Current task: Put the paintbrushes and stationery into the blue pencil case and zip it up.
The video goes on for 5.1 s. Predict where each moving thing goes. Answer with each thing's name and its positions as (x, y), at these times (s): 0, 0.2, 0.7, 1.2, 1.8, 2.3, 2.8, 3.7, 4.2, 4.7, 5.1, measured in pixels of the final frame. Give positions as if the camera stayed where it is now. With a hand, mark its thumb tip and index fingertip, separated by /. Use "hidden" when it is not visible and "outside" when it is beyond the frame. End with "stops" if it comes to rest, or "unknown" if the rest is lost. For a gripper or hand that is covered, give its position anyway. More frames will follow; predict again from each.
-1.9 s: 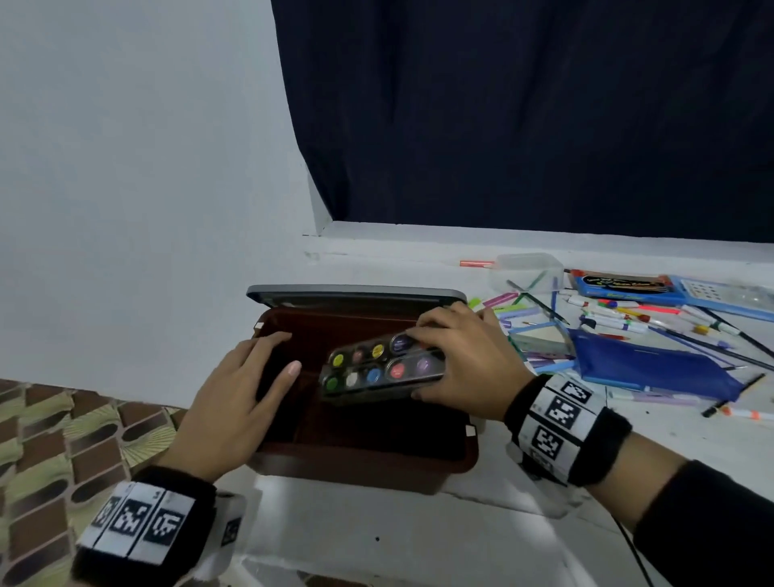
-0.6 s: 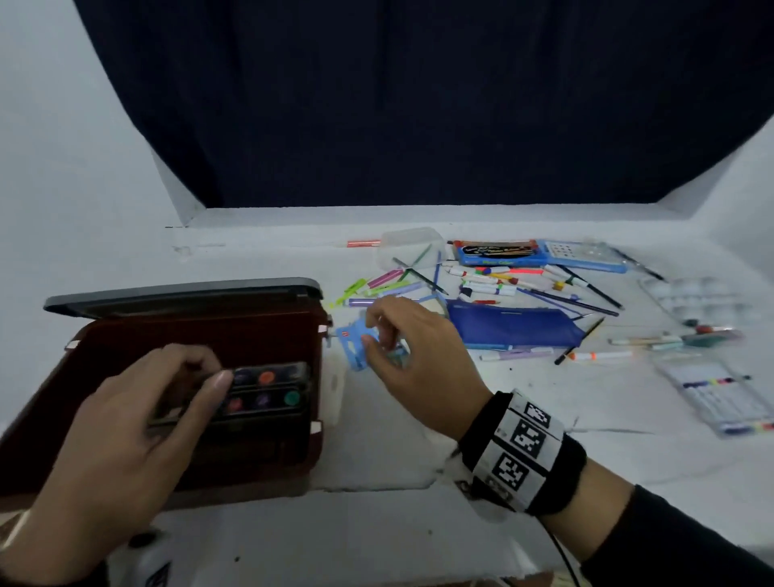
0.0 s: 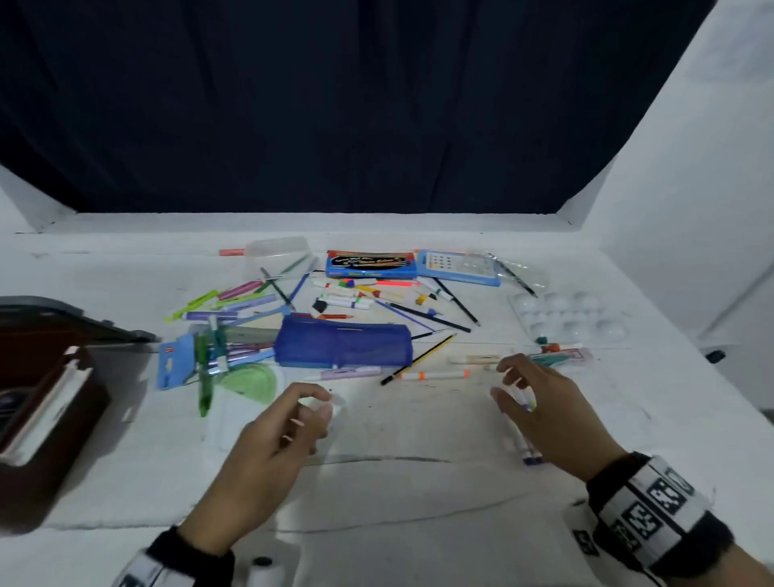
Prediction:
clear case of white markers: (522, 426) (522, 426) (523, 432) (421, 446) (380, 444) stops
blue mesh pencil case: (343, 343) (343, 343) (343, 343) (343, 343) (343, 343) (347, 347) (374, 349) (381, 376) (343, 337) (392, 326) (425, 335)
yellow and black pencil: (416, 359) (416, 359) (416, 359) (416, 359) (416, 359) (416, 359) hidden hidden (403, 362) (409, 287) (426, 351)
left hand: (330, 413)/(335, 405) (441, 396)/(445, 395) (499, 420)/(477, 432) (396, 434)/(379, 424) (327, 381)/(321, 375) (297, 338)/(302, 314) (295, 359)/(313, 348) (341, 389)/(367, 354) (322, 372)/(320, 329) (368, 342)/(373, 314) (422, 350)/(425, 318)
right hand: (492, 393)/(497, 375) (544, 399)/(548, 375) (545, 406)/(530, 384) (459, 423)/(443, 408) (407, 372)/(403, 372) (391, 350)/(395, 317) (444, 345)/(426, 308) (453, 323)/(449, 326) (433, 339)/(420, 336) (455, 275)/(446, 277) (460, 344)/(431, 345)

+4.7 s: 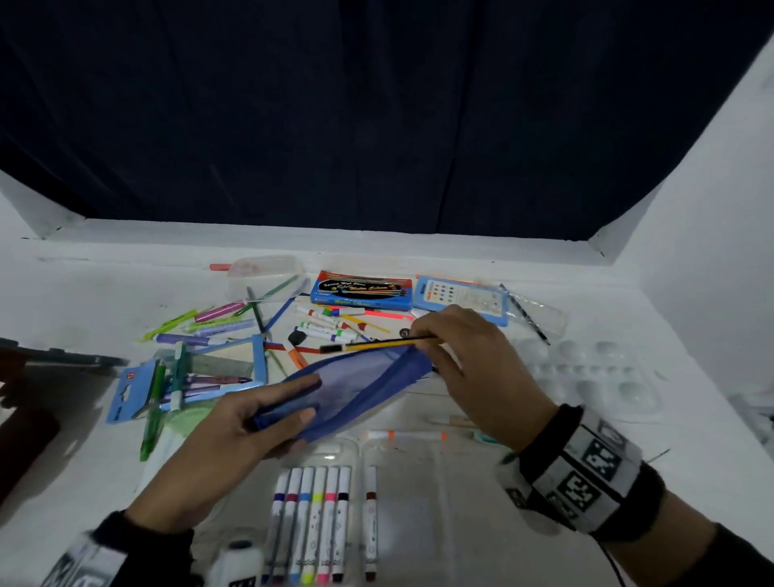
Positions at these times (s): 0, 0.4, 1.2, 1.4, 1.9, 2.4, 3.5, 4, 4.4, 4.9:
blue mesh pencil case: (345, 390) (384, 406) (392, 388) (395, 388) (400, 394) (391, 420) (362, 396) (331, 440) (266, 475) (164, 463)
yellow and black pencil: (369, 345) (393, 419) (397, 398) (398, 399) (407, 400) (405, 424) (375, 400) (321, 462) (260, 458) (187, 453)
flat pink and black lead case: (566, 429) (566, 429) (535, 431) (544, 438) (515, 366) (397, 386) (381, 400) (323, 418) (273, 434) (206, 455)
teal pen: (526, 449) (526, 449) (526, 449) (526, 449) (526, 449) hidden (494, 453) (356, 444) (259, 491) (174, 480)
left hand: (308, 412)/(321, 376) (370, 430)/(382, 386) (356, 423)/(367, 370) (359, 427)/(370, 372) (373, 429)/(381, 370) (383, 454)/(403, 398) (321, 424)/(339, 374) (304, 469)/(321, 408) (245, 504)/(260, 436) (110, 498)/(133, 453)
right hand: (424, 336)/(412, 337) (428, 416)/(394, 413) (563, 436)/(539, 426) (559, 448)/(539, 426) (520, 380)/(514, 361) (436, 394)/(393, 373) (523, 446)/(516, 448) (399, 433)/(380, 418) (324, 470)/(304, 479) (295, 372)/(287, 377)

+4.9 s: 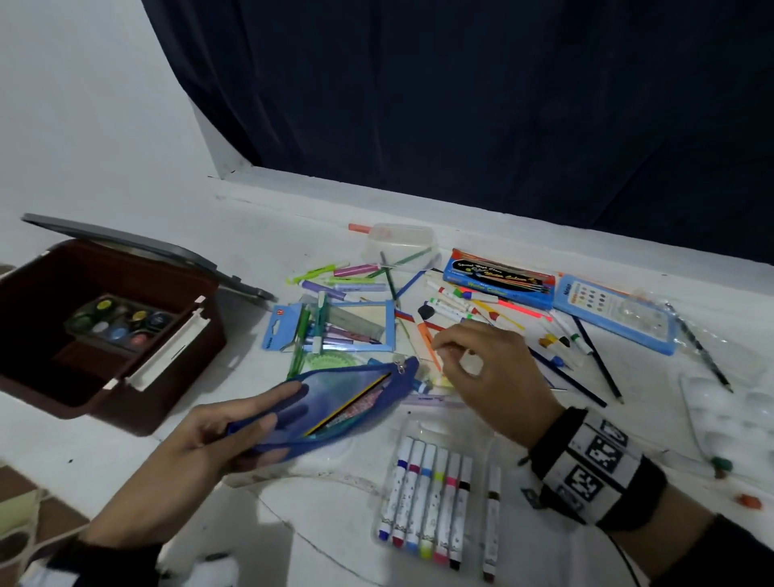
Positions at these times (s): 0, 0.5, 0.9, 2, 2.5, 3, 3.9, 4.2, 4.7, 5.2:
blue mesh pencil case: (327, 405) (286, 362) (282, 350) (253, 421) (278, 402) (273, 401) (283, 397) (295, 385) (303, 385) (270, 406)
yellow and black pencil: (348, 403) (304, 360) (298, 348) (243, 429) hidden hidden (293, 400) (309, 390) hidden hidden
flat pink and black lead case: (357, 408) (312, 365) (306, 351) hidden hidden hidden hidden hidden hidden hidden
teal pen: (342, 426) (290, 387) (290, 373) hidden hidden hidden hidden hidden hidden hidden
green protractor: (329, 361) (329, 361) (329, 361) (321, 369) (295, 322) (290, 404) (295, 395) (307, 385) (309, 385) (286, 400)
metal ruler and purple pen: (354, 324) (354, 324) (354, 324) (354, 324) (346, 321) (336, 318) (349, 303) (366, 248) (338, 395) (275, 425)
left hand: (285, 423)/(303, 388) (240, 385)/(260, 347) (246, 376)/(264, 337) (212, 434)/(236, 405) (241, 419)/(257, 384) (233, 421)/(252, 383) (243, 404)/(263, 378) (257, 393)/(278, 366) (274, 411)/(296, 364) (226, 426)/(246, 389)
right hand: (446, 350)/(438, 353) (409, 362)/(414, 355) (406, 295)/(398, 284) (319, 392)/(333, 358) (326, 316)/(308, 303) (333, 309)/(328, 314) (352, 314)/(361, 309) (373, 275)/(371, 270) (359, 373)/(340, 379) (305, 314)/(303, 323)

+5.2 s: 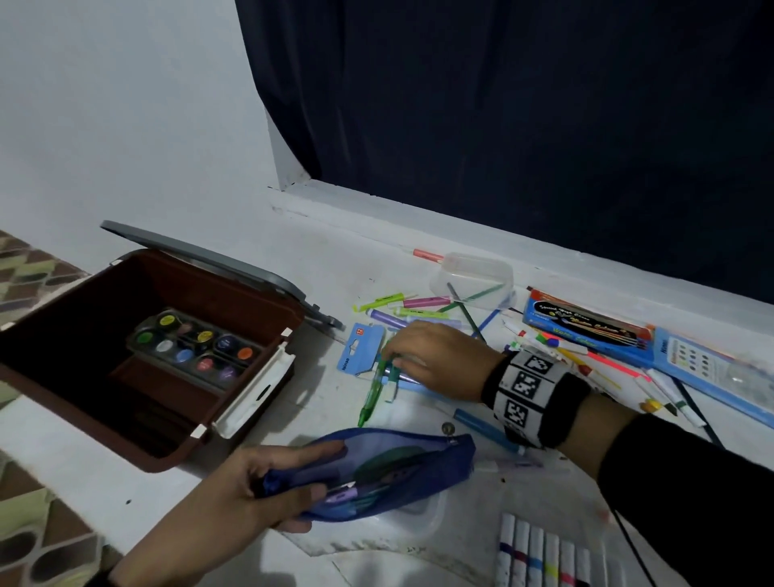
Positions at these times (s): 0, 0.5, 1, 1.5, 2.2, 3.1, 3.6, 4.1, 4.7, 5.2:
blue mesh pencil case: (373, 472) (366, 466) (386, 449) (396, 451) (407, 449) (552, 432) (744, 525) (761, 580) outside (712, 577)
green protractor: (389, 466) (382, 455) (394, 443) (407, 443) (421, 442) hidden hidden (759, 573) (730, 566) (706, 561)
metal ruler and purple pen: (363, 487) (357, 480) (372, 472) (387, 464) (396, 457) (558, 498) (669, 526) (666, 553) hidden hidden
green pen: (374, 393) (376, 373) (394, 450) (389, 475) (407, 468) hidden hidden hidden hidden hidden
small blue sharpener: hidden hidden (392, 359) (392, 359) (429, 366) hidden hidden hidden hidden hidden
left hand: (324, 494)/(346, 449) (324, 478)/(344, 436) (354, 469)/(370, 421) (353, 467)/(370, 428) (365, 457)/(385, 425) (518, 436)/(559, 399) (652, 506)/(711, 475) (657, 530)/(708, 517) outside (681, 455)/(678, 467)
right hand: (395, 356)/(387, 364) (415, 373)/(400, 362) (420, 420)/(412, 427) (415, 348)/(401, 346) (435, 367)/(419, 357) (573, 442)/(564, 426) outside outside outside outside

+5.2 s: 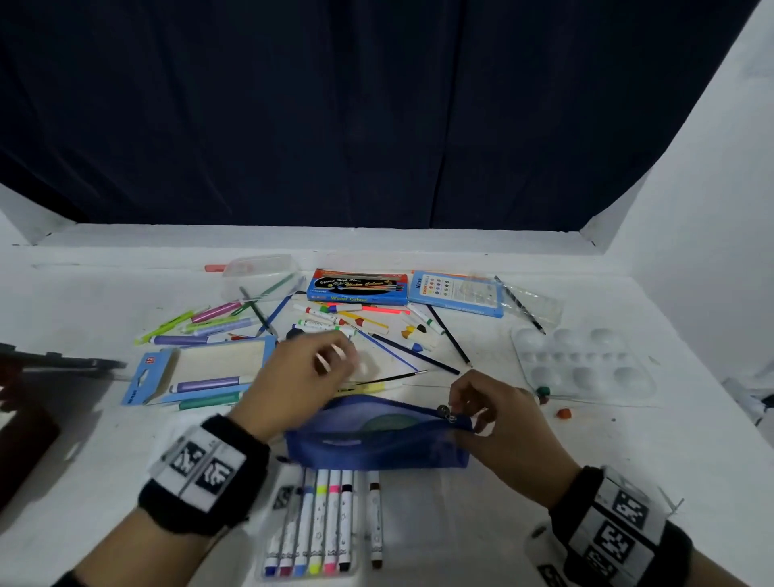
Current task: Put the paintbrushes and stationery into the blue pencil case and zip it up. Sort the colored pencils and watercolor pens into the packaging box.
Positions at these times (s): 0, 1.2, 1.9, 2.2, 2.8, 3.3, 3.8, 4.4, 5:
blue mesh pencil case: (377, 433) (392, 434) (381, 441) (388, 439) (204, 460) (40, 507) (23, 501) stops
small black eraser: (294, 333) (354, 439) hidden hidden hidden hidden hidden hidden hidden
left hand: (360, 358)/(357, 368) (356, 447)/(370, 438) (447, 432)/(427, 431) (390, 414)/(374, 426) (10, 521)/(13, 555) outside outside (215, 406)/(211, 404) (336, 307)/(340, 284)
right hand: (448, 436)/(452, 412) (429, 433)/(419, 400) (441, 431)/(430, 431) (441, 421)/(438, 429) (250, 394)/(250, 400) (43, 420)/(55, 402) (65, 498)/(51, 480) (367, 402)/(361, 399) (444, 310)/(453, 298)

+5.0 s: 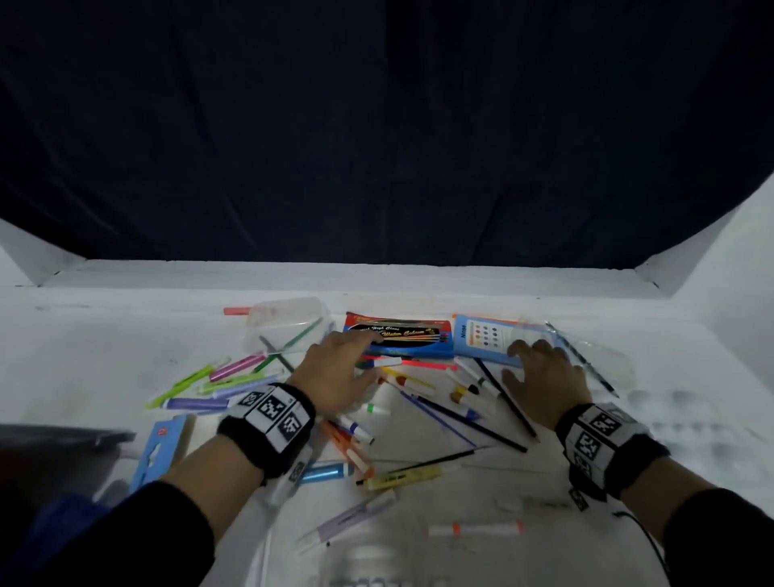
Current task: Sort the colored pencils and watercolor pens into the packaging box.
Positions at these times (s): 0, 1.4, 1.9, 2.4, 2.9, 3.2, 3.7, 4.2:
clear case of white markers: (381, 574) (381, 574) (381, 574) (416, 537) outside stops
red, black and blue colored pencil box: (399, 335) (342, 575) outside (396, 576) outside outside outside outside
clear plastic pencil tray: (593, 359) outside outside outside outside outside outside outside
left hand: (382, 367)/(384, 338) outside/(369, 545) outside outside/(422, 552) outside outside outside outside
right hand: (504, 369)/(511, 352) outside outside (604, 583)/(571, 554) outside outside outside outside

